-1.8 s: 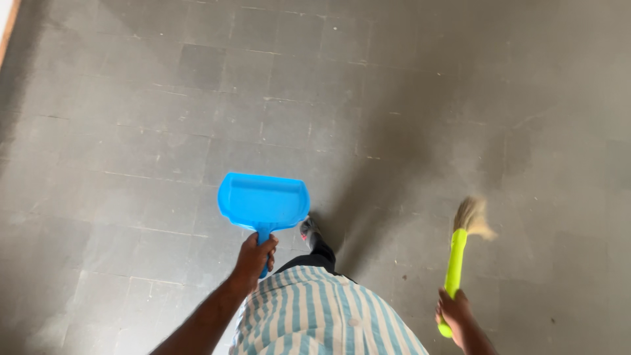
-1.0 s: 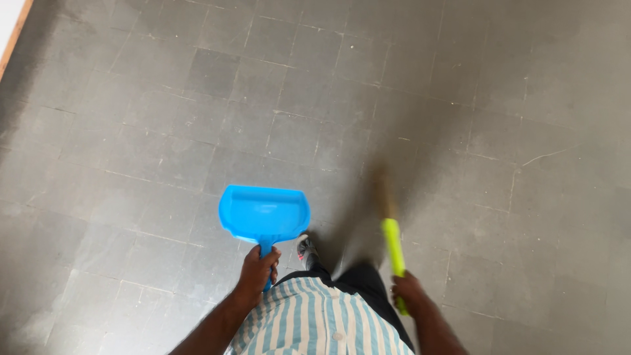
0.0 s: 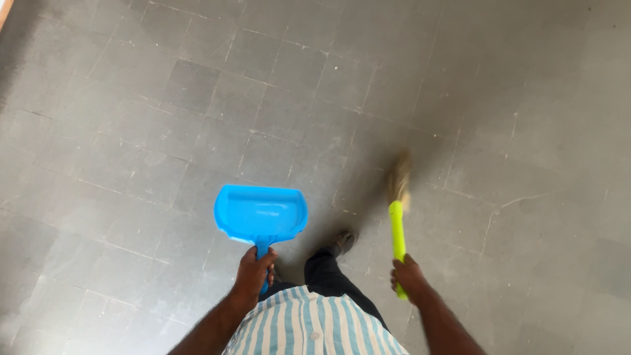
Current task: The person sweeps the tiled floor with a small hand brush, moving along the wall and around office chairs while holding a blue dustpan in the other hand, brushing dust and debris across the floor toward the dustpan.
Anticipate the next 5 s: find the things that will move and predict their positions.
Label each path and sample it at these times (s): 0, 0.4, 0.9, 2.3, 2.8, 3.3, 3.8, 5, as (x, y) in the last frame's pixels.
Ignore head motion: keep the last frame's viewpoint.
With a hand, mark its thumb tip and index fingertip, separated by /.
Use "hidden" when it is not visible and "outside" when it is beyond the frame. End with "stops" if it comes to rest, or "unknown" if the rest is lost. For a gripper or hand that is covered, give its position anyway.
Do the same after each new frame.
blue plastic dustpan: (261, 218) (279, 201) (282, 176) (274, 51) outside outside outside outside
hand broom with lime green handle: (397, 222) (340, 201) (445, 203) (328, 81) (447, 42) (447, 44) outside outside
left hand: (277, 249)/(276, 253) (295, 234)/(294, 236) (297, 208)/(295, 210) (289, 76)/(286, 82) (334, 18)/(330, 24) outside/(369, 0) outside outside
right hand: (387, 253)/(389, 255) (355, 240)/(362, 225) (428, 226)/(431, 231) (339, 102)/(343, 102) (428, 73)/(429, 80) (441, 63)/(436, 71) (449, 29)/(452, 35) outside

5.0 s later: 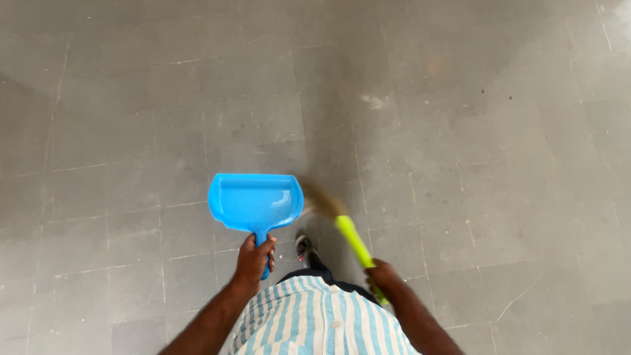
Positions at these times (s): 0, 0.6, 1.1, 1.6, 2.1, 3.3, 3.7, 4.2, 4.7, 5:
blue plastic dustpan: (256, 207) (283, 189) (286, 180) (307, 143) (289, 160) (197, 98) (191, 96) (191, 79) (189, 35) (214, 3)
hand broom with lime green handle: (347, 227) (343, 191) (412, 161) (352, 124) (421, 105) (266, 80) (264, 80) (291, 38) (261, 15) outside
left hand: (279, 232)/(276, 235) (303, 215)/(300, 219) (311, 198)/(308, 203) (333, 162)/(330, 169) (319, 176)/(318, 181) (222, 108)/(222, 116) (219, 107)/(215, 117) (218, 86)/(216, 96) (218, 44)/(216, 55) (240, 18)/(237, 28)
right hand: (360, 263)/(362, 257) (358, 233)/(368, 215) (407, 184)/(408, 190) (365, 145)/(363, 135) (403, 128)/(409, 132) (280, 110)/(292, 101) (269, 95)/(274, 94) (290, 72)/(301, 63) (275, 27)/(280, 28) (332, 12)/(344, 19)

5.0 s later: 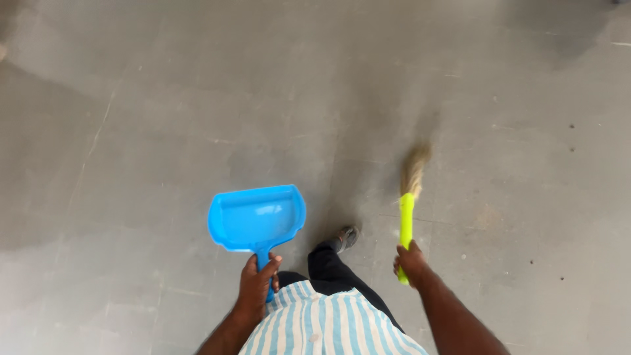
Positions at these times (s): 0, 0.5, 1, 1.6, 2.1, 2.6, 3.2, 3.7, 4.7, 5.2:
blue plastic dustpan: (257, 222) (324, 168) (331, 133) (319, 58) (314, 49) (301, 50) (345, 25) outside outside outside
hand broom with lime green handle: (406, 211) (391, 246) (427, 184) (451, 176) (356, 108) (464, 143) (414, 72) (497, 48) (445, 87) (490, 34)
left hand: (281, 256)/(276, 256) (332, 206)/(326, 207) (341, 163)/(333, 167) (324, 88)/(320, 93) (322, 77)/(317, 84) (310, 80)/(305, 86) (350, 55)/(345, 62) (395, 24)/(390, 31) outside outside
right hand: (390, 238)/(402, 234) (385, 284)/(392, 281) (412, 239)/(430, 229) (427, 189)/(424, 197) (361, 144)/(365, 144) (435, 158)/(438, 167) (415, 97)/(422, 100) (471, 84)/(480, 81) (452, 111)/(455, 121) (475, 69)/(487, 76)

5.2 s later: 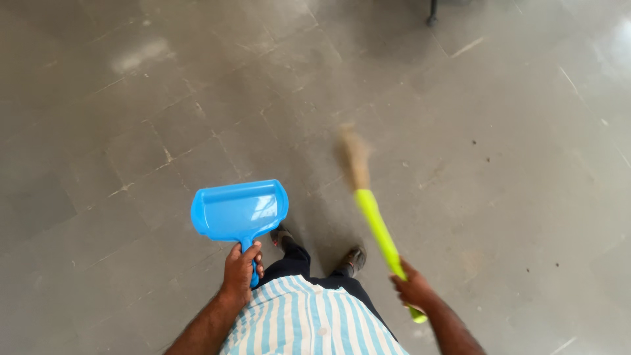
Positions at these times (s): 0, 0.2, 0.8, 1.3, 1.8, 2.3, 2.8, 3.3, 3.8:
blue plastic dustpan: (241, 215) (219, 211) (173, 211) (207, 137) (250, 72) (275, 34) outside outside outside
hand broom with lime green handle: (373, 216) (289, 222) (347, 172) (298, 140) (377, 97) (382, 102) (372, 33) (420, 58) (375, 58)
left hand: (260, 242)/(257, 247) (239, 238)/(239, 243) (199, 232)/(200, 236) (226, 166)/(226, 170) (264, 102)/(263, 108) (286, 66)/(285, 73) (317, 16)/(314, 22) outside outside
right hand: (388, 274)/(398, 254) (319, 257)/(323, 245) (341, 207)/(353, 198) (310, 165)/(315, 162) (372, 138)/(381, 136) (378, 125)/(375, 134) (365, 68)/(376, 69) (403, 71)/(401, 76) (361, 85)/(367, 96)

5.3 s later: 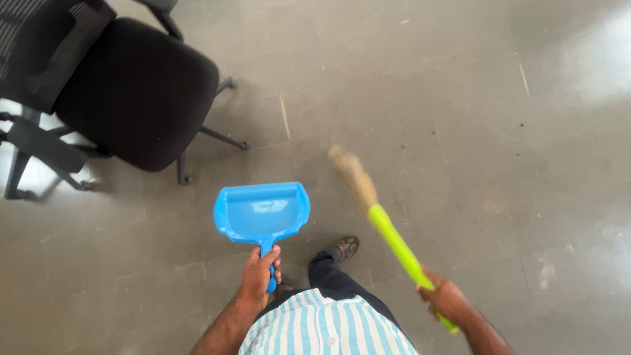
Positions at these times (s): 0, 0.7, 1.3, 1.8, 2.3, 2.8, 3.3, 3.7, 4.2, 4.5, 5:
blue plastic dustpan: (262, 217) (310, 173) (321, 96) (347, 101) (326, 91) (364, 89) (402, 92) (465, 95) (473, 97) (503, 100) (583, 96)
hand broom with lime green handle: (388, 233) (422, 211) (362, 249) (425, 225) (352, 218) (443, 202) (409, 225) (509, 212) (457, 245) (504, 180) (538, 300)
left hand: (277, 249)/(277, 251) (313, 208)/(311, 211) (311, 126)/(307, 129) (330, 128)/(327, 131) (314, 119)/(310, 122) (347, 115)/(342, 119) (385, 116)/(378, 119) (447, 119)/(438, 122) (456, 120)/(447, 123) (482, 123)/(473, 125) (557, 112)/(546, 113)
right hand: (420, 289)/(427, 270) (421, 283)/(448, 271) (343, 268)/(344, 280) (367, 257)/(383, 261) (336, 241)/(335, 249) (382, 237)/(406, 242) (387, 234)/(389, 243) (452, 245)/(472, 256) (431, 252)/(429, 264) (472, 207)/(488, 215) (497, 282)/(488, 289)

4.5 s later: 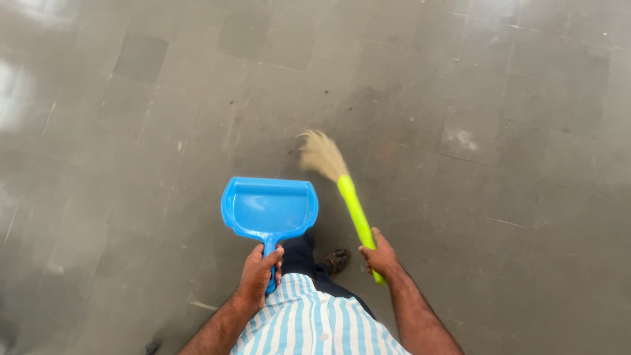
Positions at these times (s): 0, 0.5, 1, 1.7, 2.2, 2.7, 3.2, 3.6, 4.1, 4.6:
blue plastic dustpan: (269, 212) (300, 137) (306, 105) (309, 84) (391, 66) (402, 71) (433, 36) outside outside outside
hand broom with lime green handle: (351, 199) (470, 224) (360, 148) (438, 190) (514, 150) (475, 160) (514, 90) (536, 127) (498, 37) (557, 97)
left hand: (280, 249)/(279, 251) (303, 173)/(300, 176) (308, 136)/(305, 140) (313, 117)/(310, 122) (389, 98)/(385, 104) (406, 102)/(400, 108) (436, 66)/(430, 73) (456, 12)/(449, 19) outside outside
right hand: (362, 249)/(377, 229) (440, 254)/(443, 258) (370, 199)/(386, 186) (426, 219)/(428, 224) (496, 204)/(518, 202) (474, 191)/(473, 196) (503, 147)/(523, 141) (522, 141)/(517, 151) (511, 86)/(527, 81) (544, 114)/(540, 123)

